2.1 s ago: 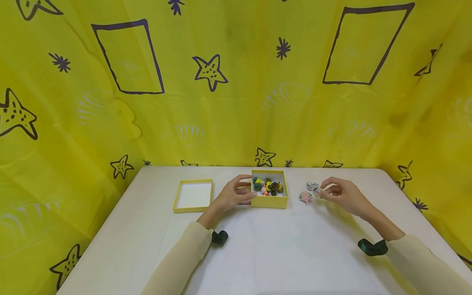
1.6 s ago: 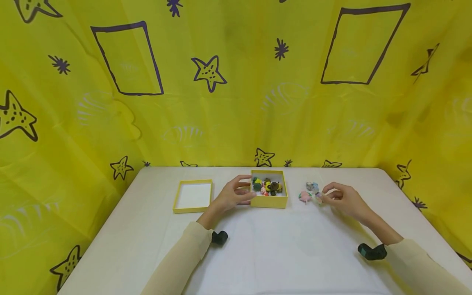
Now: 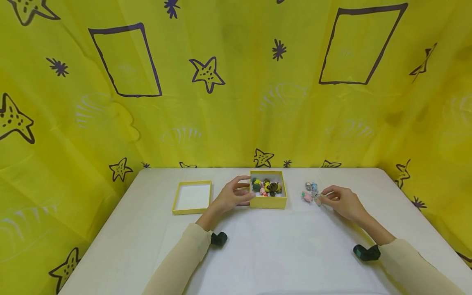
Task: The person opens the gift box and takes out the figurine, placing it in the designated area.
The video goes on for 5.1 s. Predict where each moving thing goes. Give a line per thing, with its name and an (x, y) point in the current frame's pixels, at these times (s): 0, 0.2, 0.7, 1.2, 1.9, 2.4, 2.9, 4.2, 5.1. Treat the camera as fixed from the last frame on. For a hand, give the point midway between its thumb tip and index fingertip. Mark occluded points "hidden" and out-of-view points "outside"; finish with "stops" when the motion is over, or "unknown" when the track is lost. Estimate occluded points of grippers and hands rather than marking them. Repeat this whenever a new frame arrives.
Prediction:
right hand: (324, 198) (325, 198) (323, 196) (323, 197) (321, 197) (322, 191) (320, 185) (286, 173) (266, 183)

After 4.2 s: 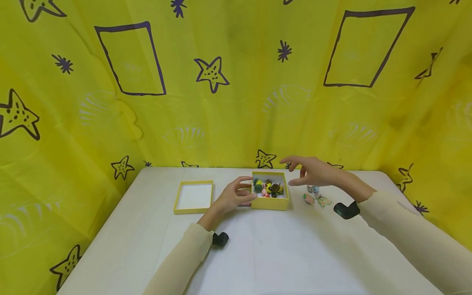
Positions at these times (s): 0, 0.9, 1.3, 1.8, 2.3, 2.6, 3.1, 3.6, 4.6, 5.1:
pink and red rabbit figurine: (265, 193) (265, 193) (265, 193) (265, 193) (266, 194) (266, 193) (266, 193) (266, 192) (270, 185) (274, 181)
right hand: (289, 175) (269, 184) (266, 188) (266, 193) (267, 196) (268, 196) (267, 196) (267, 196) (273, 185) (277, 182)

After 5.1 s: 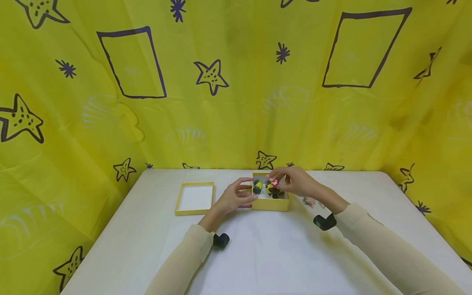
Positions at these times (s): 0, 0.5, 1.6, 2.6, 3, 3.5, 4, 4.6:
pink and red rabbit figurine: (274, 182) (277, 180) (299, 178) (331, 188) (334, 195) (334, 199) stops
right hand: (277, 183) (280, 183) (303, 182) (336, 191) (340, 197) (339, 201) stops

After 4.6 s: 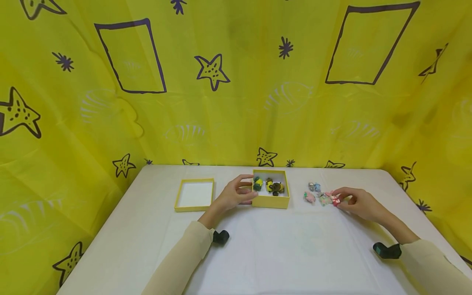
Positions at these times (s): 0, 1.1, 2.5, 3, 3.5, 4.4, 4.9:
right hand: (339, 201) (339, 202) (324, 183) (307, 175) (290, 173) (276, 185) (274, 188)

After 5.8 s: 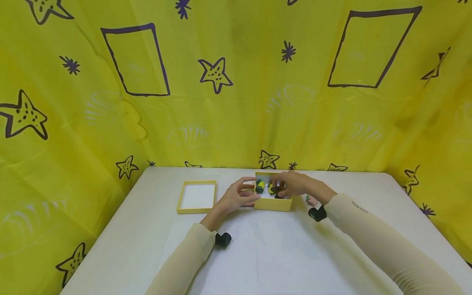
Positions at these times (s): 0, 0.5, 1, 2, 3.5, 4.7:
dark brown and yellow figurine: (280, 190) (280, 190) (279, 189) (280, 177) (308, 195) (316, 214)
right hand: (280, 194) (279, 193) (278, 191) (282, 178) (311, 197) (320, 216)

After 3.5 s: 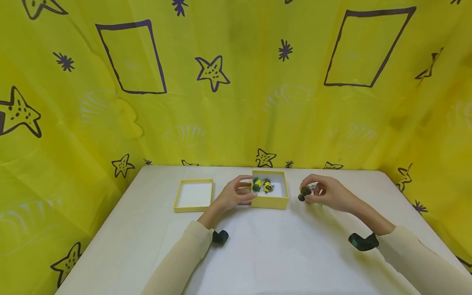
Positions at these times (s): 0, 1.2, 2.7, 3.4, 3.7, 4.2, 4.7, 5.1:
dark brown and yellow figurine: (305, 193) (313, 212) (315, 217) stops
right hand: (307, 195) (316, 214) (320, 219) (316, 206) (311, 196) (300, 185) (290, 178) (280, 175)

